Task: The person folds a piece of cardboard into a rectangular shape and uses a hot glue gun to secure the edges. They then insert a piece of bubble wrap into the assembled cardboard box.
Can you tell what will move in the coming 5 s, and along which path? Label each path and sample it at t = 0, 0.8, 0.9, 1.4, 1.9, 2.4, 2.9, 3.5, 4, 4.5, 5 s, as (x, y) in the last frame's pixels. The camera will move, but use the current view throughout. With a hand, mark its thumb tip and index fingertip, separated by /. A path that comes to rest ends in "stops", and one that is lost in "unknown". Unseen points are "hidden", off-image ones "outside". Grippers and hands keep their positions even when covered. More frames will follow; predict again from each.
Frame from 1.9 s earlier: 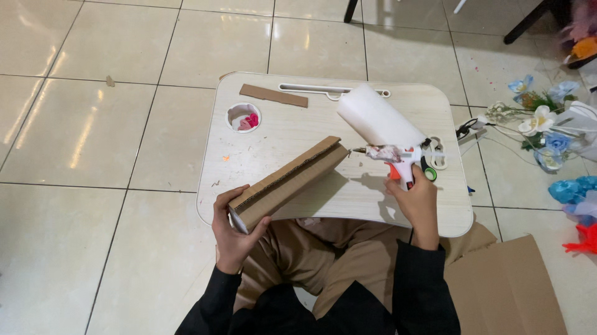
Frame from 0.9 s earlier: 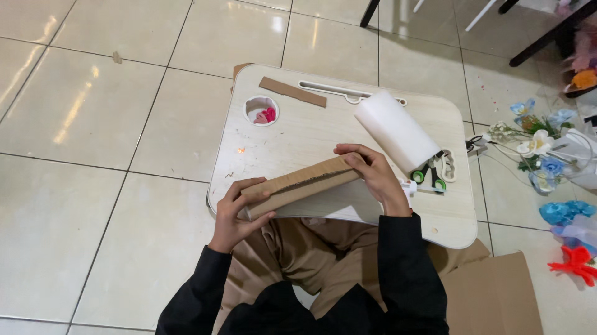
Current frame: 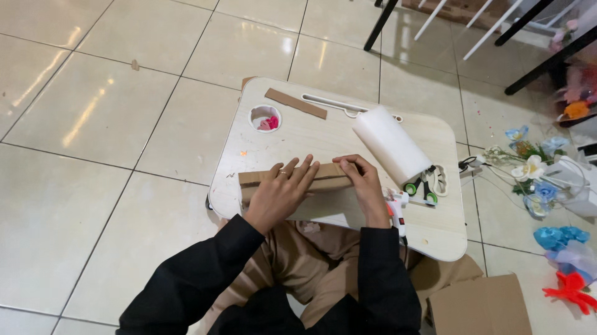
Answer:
cardboard sleeve with white foam core: (297, 181) (299, 179) (298, 180) (299, 175) (298, 173) stops
left hand: (312, 199)/(319, 168) (310, 198)/(321, 174) (312, 199)/(328, 173) (317, 195)/(326, 173) (288, 187)/(283, 167) (286, 181)/(282, 164) (286, 182)/(282, 165) (286, 181)/(283, 164) (287, 180)/(283, 164) (303, 185)/(297, 164) (303, 182)/(298, 164)
right hand: (341, 166)/(335, 164) (345, 175)/(338, 166) (345, 175)/(338, 165) (332, 173)/(351, 151) (306, 195)/(335, 155) (358, 191)/(370, 155) (366, 181)/(381, 158) (362, 161)/(356, 164) (350, 171)/(349, 158) (349, 170)/(348, 159) (330, 167)/(334, 137)

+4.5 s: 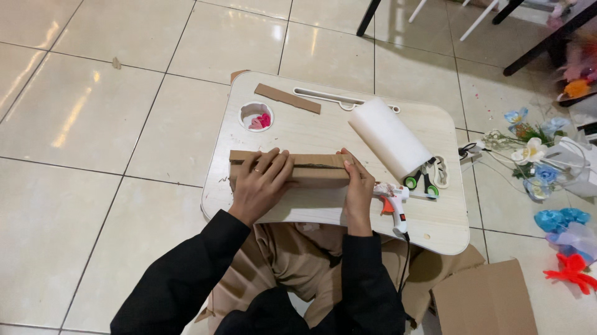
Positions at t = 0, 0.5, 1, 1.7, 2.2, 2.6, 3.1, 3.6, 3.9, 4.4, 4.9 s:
left hand: (300, 185)/(293, 164) (301, 183)/(294, 165) (293, 185)/(292, 174) (303, 184)/(303, 164) (305, 182)/(310, 164) (307, 185)/(311, 165) (310, 183)/(311, 157) (286, 189)/(267, 168) (285, 186)/(265, 173) (286, 184)/(266, 166) (288, 180)/(267, 162)
right hand: (348, 167)/(346, 155) (328, 165)/(331, 133) (285, 196)/(300, 165) (305, 196)/(322, 163) (310, 192)/(321, 160) (333, 190)/(343, 148) (301, 190)/(315, 158) (287, 171)/(300, 162) (280, 157)/(299, 173) (288, 159)/(299, 175) (314, 159)/(320, 174)

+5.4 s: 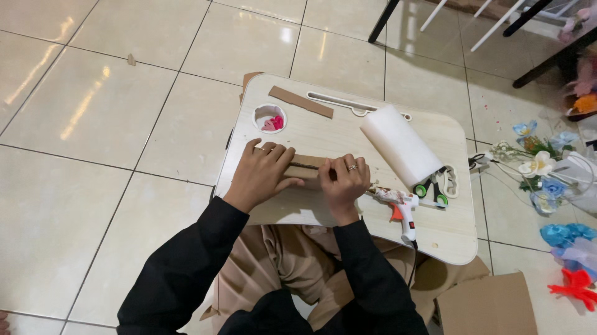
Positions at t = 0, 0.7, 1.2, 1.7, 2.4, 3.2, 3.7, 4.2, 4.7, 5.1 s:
cardboard sleeve with white foam core: (306, 169) (307, 173) (310, 176) (310, 174) (307, 187) (276, 186) (277, 196) (264, 196) (283, 219) (287, 210)
left hand: (304, 188)/(292, 157) (306, 192)/(296, 158) (292, 201)/(285, 168) (296, 194)/(290, 164) (303, 217)/(292, 178) (222, 182)/(220, 163) (222, 179)/(218, 164) (250, 243)/(190, 165) (312, 274)/(268, 193) (331, 263)/(305, 191)
right hand: (330, 163)/(333, 178) (342, 164)/(339, 172) (351, 172)/(349, 168) (353, 168)/(349, 165) (359, 191)/(358, 202) (324, 220)/(323, 220) (326, 235)/(325, 237) (317, 232)/(311, 224) (326, 265)/(314, 217) (323, 250)/(328, 207)

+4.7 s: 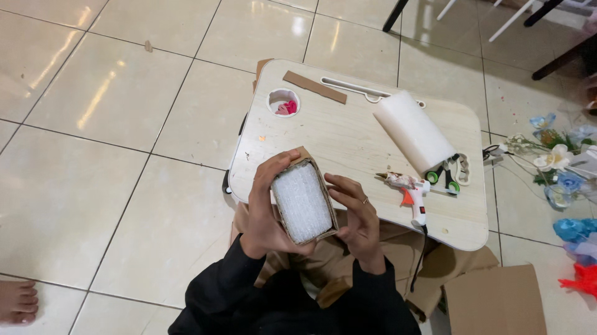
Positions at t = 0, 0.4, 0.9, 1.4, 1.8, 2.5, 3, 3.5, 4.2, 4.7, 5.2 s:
cardboard sleeve with white foam core: (300, 194) (303, 187) (317, 193) (326, 203) (325, 204) (332, 206) (350, 204) (347, 199) (353, 194) (360, 195) (359, 196)
left hand: (328, 246)/(288, 166) (347, 236)/(324, 164) (349, 253)/(337, 182) (347, 275)/(343, 206) (344, 277)/(341, 206) (351, 286)/(354, 219) (360, 282)/(364, 212) (372, 277)/(366, 207) (357, 264)/(364, 186) (368, 275)/(378, 187) (374, 252)/(379, 188)
right hand: (341, 239)/(330, 194) (337, 228)/(342, 187) (345, 241)/(356, 193) (344, 277)/(354, 205) (335, 272)/(355, 208) (343, 283)/(364, 222) (347, 264)/(374, 212) (339, 250)/(371, 185) (341, 235)/(369, 187) (351, 209)/(363, 168) (355, 202)/(366, 174)

